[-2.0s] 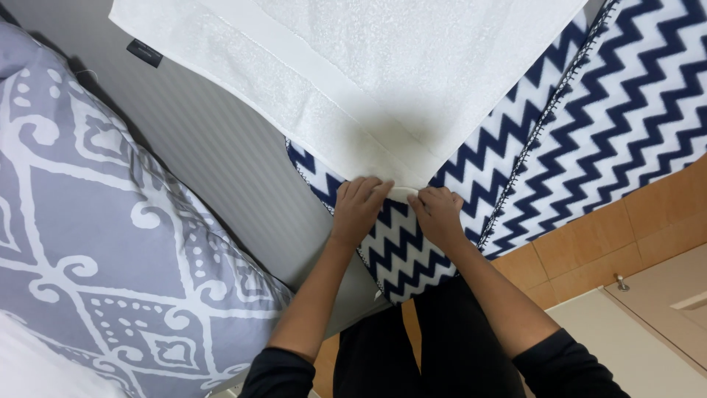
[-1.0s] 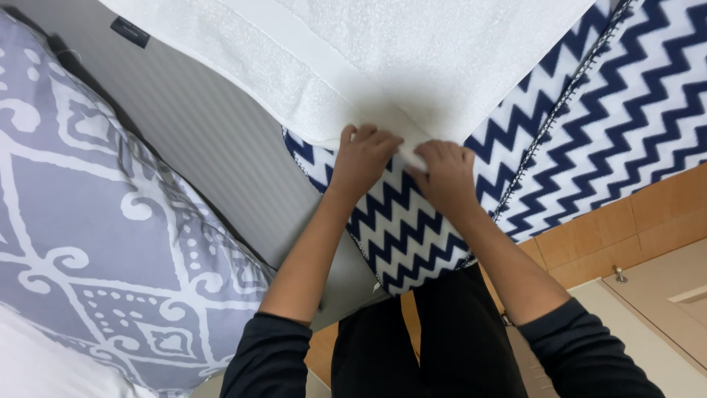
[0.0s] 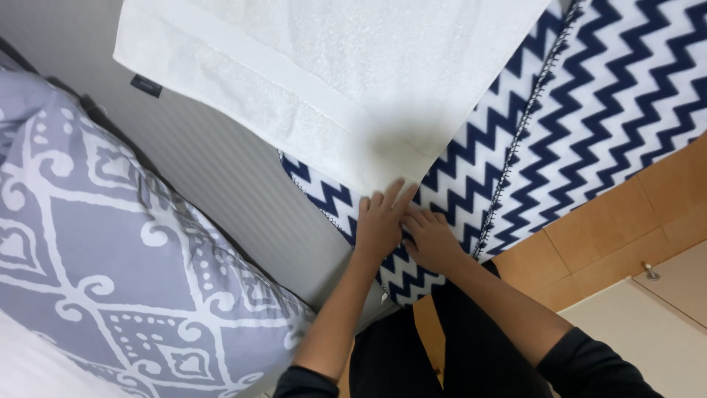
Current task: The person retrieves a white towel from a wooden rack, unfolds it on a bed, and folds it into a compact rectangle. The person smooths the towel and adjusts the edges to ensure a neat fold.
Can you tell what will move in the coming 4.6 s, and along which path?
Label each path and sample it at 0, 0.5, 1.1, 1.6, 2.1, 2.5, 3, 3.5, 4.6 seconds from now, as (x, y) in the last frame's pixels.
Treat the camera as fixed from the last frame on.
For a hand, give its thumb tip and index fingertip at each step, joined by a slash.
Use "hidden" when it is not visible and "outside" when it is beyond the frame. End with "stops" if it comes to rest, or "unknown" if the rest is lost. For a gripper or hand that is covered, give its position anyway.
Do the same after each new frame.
white towel: (337, 66) outside outside outside outside outside outside outside outside
left hand: (397, 217)/(408, 190) (529, 194)/(499, 175) outside outside outside outside outside outside outside
right hand: (408, 242)/(401, 221) (613, 276)/(598, 264) outside outside outside outside outside outside outside

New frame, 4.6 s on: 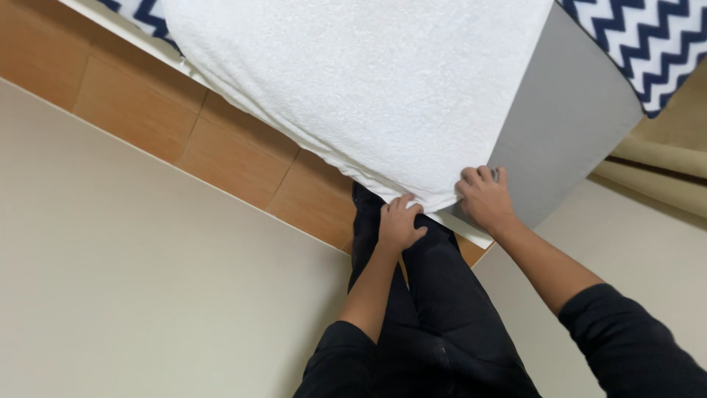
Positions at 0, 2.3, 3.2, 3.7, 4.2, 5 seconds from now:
white towel: (370, 72) hidden outside outside outside outside
right hand: (466, 195)/(460, 189) outside outside (571, 154)/(560, 134) outside (501, 164)/(501, 149)

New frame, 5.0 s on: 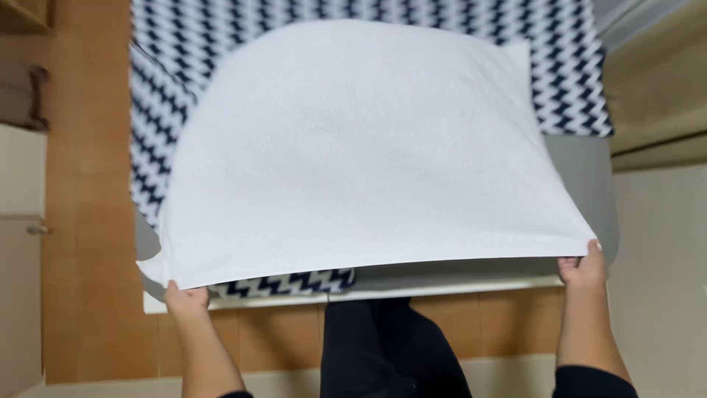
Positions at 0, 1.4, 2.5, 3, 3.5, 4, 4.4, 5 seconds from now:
white towel: (365, 155) (426, 201) (490, 227) (504, 239) (516, 232) (533, 234) (538, 215) (543, 210)
left hand: (168, 274)/(175, 256) (566, 281)/(545, 250) (567, 308)/(551, 309) (604, 329)/(583, 327) (622, 331)/(612, 342) (642, 138)/(626, 141) (633, 142)/(627, 144) (640, 139)/(631, 139)
right hand: (595, 239)/(583, 228) (613, 258)/(614, 249) (634, 118)/(647, 110) (634, 119)/(645, 117) (642, 128)/(651, 123) (648, 141)/(649, 134) (640, 143)/(641, 136) (637, 145)/(640, 138)

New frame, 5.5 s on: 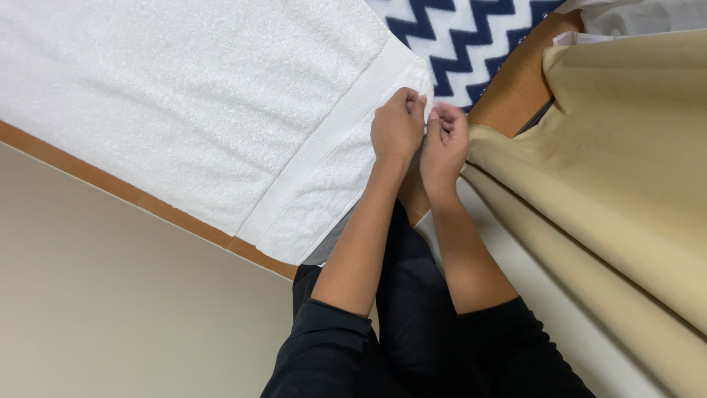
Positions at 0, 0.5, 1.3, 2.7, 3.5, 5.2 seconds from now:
white towel: (210, 94) (208, 89) (198, 101) (166, 108) (171, 118) (174, 142)
left hand: (423, 96)/(418, 102) (416, 95)/(404, 98) (377, 99)/(369, 92) (323, 121)/(315, 113) (309, 151)/(297, 131) (279, 194)/(255, 192)
right hand: (430, 115)/(434, 105) (407, 122)/(415, 110) (380, 136)/(393, 118) (325, 181)/(347, 172) (312, 141)/(322, 132) unknown

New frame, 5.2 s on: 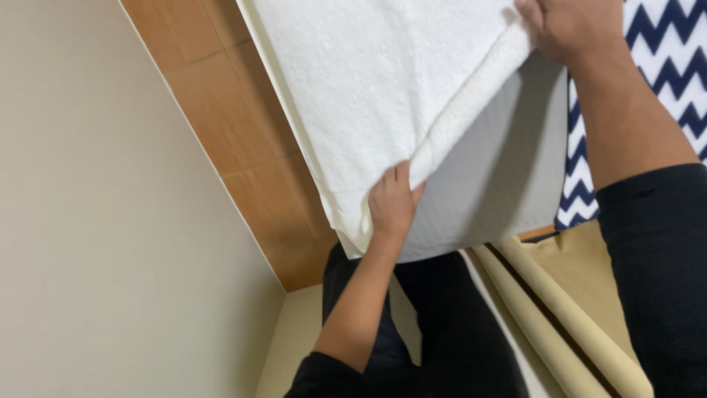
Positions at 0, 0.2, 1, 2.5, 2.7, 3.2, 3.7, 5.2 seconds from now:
white towel: (370, 72) (377, 61) (430, 4) (444, 2) (428, 2) (399, 14) outside outside
left hand: (423, 181)/(405, 166) (412, 198)/(397, 178) (446, 130)/(411, 114) (425, 142)/(389, 128) (409, 129)/(373, 119) (398, 146)/(369, 122) (347, 165)/(334, 149) outside

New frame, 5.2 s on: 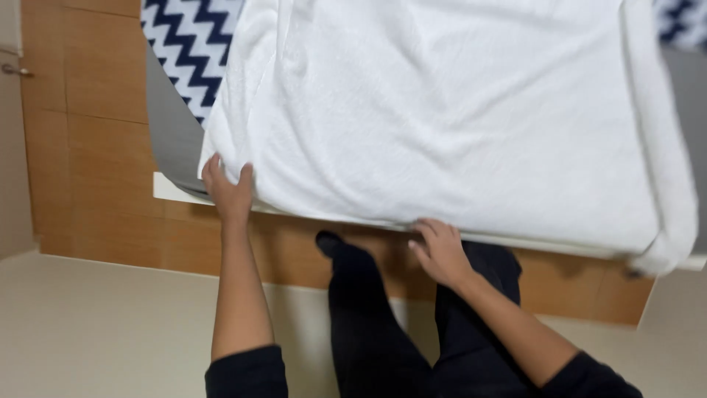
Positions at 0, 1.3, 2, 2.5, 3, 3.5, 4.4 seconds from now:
white towel: (442, 116) (305, 97) (316, 86) (273, 51) (249, 39) (280, 19) (271, 9)
left hand: (249, 168)/(217, 156) outside outside outside outside outside outside
right hand: (412, 252)/(413, 233) (237, 183)/(251, 194) (201, 211)/(200, 214) outside outside outside outside

